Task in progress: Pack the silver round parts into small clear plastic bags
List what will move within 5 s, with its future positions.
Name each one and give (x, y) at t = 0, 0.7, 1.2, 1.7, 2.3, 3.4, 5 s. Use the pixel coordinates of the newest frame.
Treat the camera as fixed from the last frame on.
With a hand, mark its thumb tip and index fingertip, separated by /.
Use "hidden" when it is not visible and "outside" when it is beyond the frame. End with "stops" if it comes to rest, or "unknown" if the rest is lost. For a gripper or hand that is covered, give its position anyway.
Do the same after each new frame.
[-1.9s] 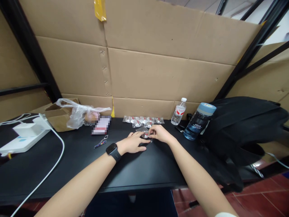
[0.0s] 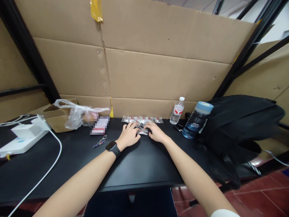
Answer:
small clear plastic bag: (143, 131) (141, 132) (142, 131) (142, 132) (146, 133) (158, 122) (149, 125)
silver round part: (143, 131) (141, 132) (142, 131) (142, 132) (146, 133) (159, 122) hidden
left hand: (138, 134)/(140, 132) (137, 132)/(140, 132) (138, 131)/(139, 130) (137, 131)/(139, 131) (138, 133)/(141, 131) (140, 138)/(143, 135) (133, 134)/(134, 128)
right hand: (150, 133)/(144, 130) (143, 135)/(140, 131) (145, 129)/(144, 130) (145, 132)/(145, 131) (149, 134)/(148, 129) (158, 123)/(158, 121) (153, 130)/(150, 123)

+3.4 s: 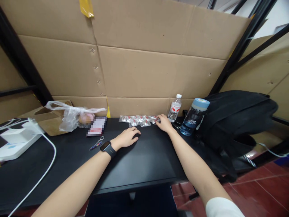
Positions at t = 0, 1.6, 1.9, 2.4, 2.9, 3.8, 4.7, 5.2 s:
small clear plastic bag: (156, 121) (147, 124) (147, 124) (147, 124) (147, 124) (147, 124) (141, 130) (141, 132)
silver round part: (157, 121) hidden hidden hidden hidden hidden (141, 130) (141, 132)
left hand: (138, 138)/(141, 135) (131, 134)/(132, 127) (134, 133)/(136, 128) (134, 136)/(136, 129) (137, 133)/(140, 128) (135, 134)/(137, 128) (138, 134)/(139, 129) (139, 131)/(140, 130)
right hand: (156, 122)/(156, 119) (151, 128)/(148, 121) (147, 129)/(143, 123) (148, 131)/(143, 125) (149, 131)/(145, 125) (147, 130)/(144, 125) (144, 134)/(144, 129) (143, 135)/(142, 133)

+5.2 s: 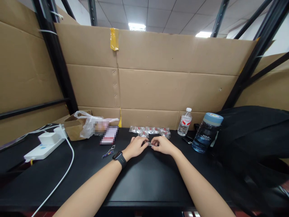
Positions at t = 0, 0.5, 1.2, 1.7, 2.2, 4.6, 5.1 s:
left hand: (148, 143)/(149, 141) (149, 149)/(150, 141) (151, 139)/(148, 148) (153, 154)/(147, 158) (157, 165)/(149, 164) (150, 157)/(162, 172) (153, 142)/(160, 156)
right hand: (152, 147)/(151, 145) (153, 143)/(154, 140) (155, 132)/(151, 133) (161, 162)/(149, 146) (162, 148)/(150, 144) (144, 166)/(151, 180) (143, 207)/(124, 171)

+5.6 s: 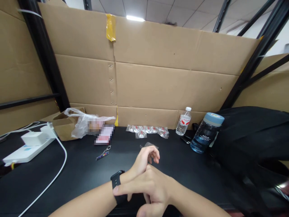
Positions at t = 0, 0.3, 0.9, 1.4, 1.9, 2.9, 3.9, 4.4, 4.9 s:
small clear plastic bag: (149, 145) (149, 145) (149, 145) (149, 145) (150, 152) (152, 148) (155, 137) (124, 132) (121, 132)
silver round part: hidden hidden hidden hidden (149, 150) (150, 148) (153, 148) (153, 148) (147, 139)
left hand: (153, 151)/(158, 159) (149, 150)/(153, 159) (153, 149)/(153, 154) (150, 147)/(149, 152) (141, 145)/(145, 144) (145, 150)/(147, 142) (148, 144)/(152, 140) (122, 135)/(125, 131) (146, 142)/(147, 139)
right hand: outside/(117, 189) outside/(118, 187) (137, 200)/(127, 187) (139, 193)/(131, 179) (152, 146)/(149, 142) (153, 139)/(153, 135) (158, 131)/(160, 130) (154, 151)/(149, 144) (149, 142)/(148, 134)

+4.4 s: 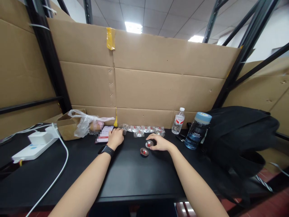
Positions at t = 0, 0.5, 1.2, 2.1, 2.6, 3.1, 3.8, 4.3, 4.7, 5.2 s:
silver round part: (149, 144) (144, 136) (141, 134) (152, 141) (151, 140) (151, 140) (147, 139) (152, 139) (153, 141) hidden
silver round part with red center: (144, 152) (144, 152) (144, 152) (145, 152) (143, 151) (143, 151) (141, 137) hidden hidden hidden
small clear plastic bag: (139, 134) (139, 134) (139, 134) (139, 134) (139, 134) (139, 134) (139, 134) (139, 134) (139, 134) (144, 138)
silver round part: (139, 134) (139, 134) (139, 134) (139, 134) (139, 134) (139, 134) (139, 134) (139, 134) (139, 134) (144, 138)
left hand: (121, 134)/(124, 130) (143, 139)/(145, 137) (140, 138)/(139, 133) (141, 147)/(145, 148) (141, 151)/(142, 152) (142, 149)/(142, 150) (143, 138)/(142, 137) (134, 143)/(136, 143) (138, 141)/(140, 139) (141, 142)/(145, 140)
right hand: (151, 147)/(146, 141) (146, 139)/(145, 132) (144, 133)/(146, 131) (151, 143)/(151, 139) (147, 145)/(143, 133) (146, 145)/(143, 132) (143, 143)/(141, 133) (150, 143)/(150, 138) (152, 143)/(151, 141) (146, 142)/(143, 137)

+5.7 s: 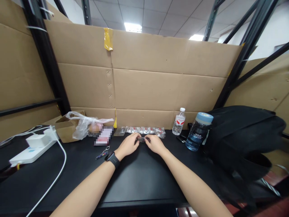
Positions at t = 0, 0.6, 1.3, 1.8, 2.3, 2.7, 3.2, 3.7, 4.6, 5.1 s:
silver round part: hidden (153, 143) (153, 143) (153, 143) (153, 143) (153, 143) (145, 143) (145, 140) (154, 143) (153, 143)
small clear plastic bag: (142, 139) (144, 130) (143, 134) (149, 131) (145, 132) (142, 132) (124, 130) (122, 131) stops
silver round part: (142, 139) (147, 130) (142, 135) (140, 138) (140, 143) stops
left hand: (138, 142)/(142, 138) (136, 135)/(138, 133) (143, 137)/(142, 134) (138, 138)/(138, 139) (135, 137)/(140, 129) (136, 135)/(141, 134) (129, 135)/(131, 131) (142, 142)/(143, 142) (137, 144)/(141, 146) (139, 141)/(138, 143)
right hand: (145, 140)/(143, 140) (151, 129)/(151, 130) (149, 133)/(149, 132) (154, 128)/(155, 128) (152, 131)/(153, 126) (149, 133)/(149, 129) (142, 148)/(140, 140) (144, 143)/(144, 134) (154, 145)/(153, 141) (153, 147)/(151, 144)

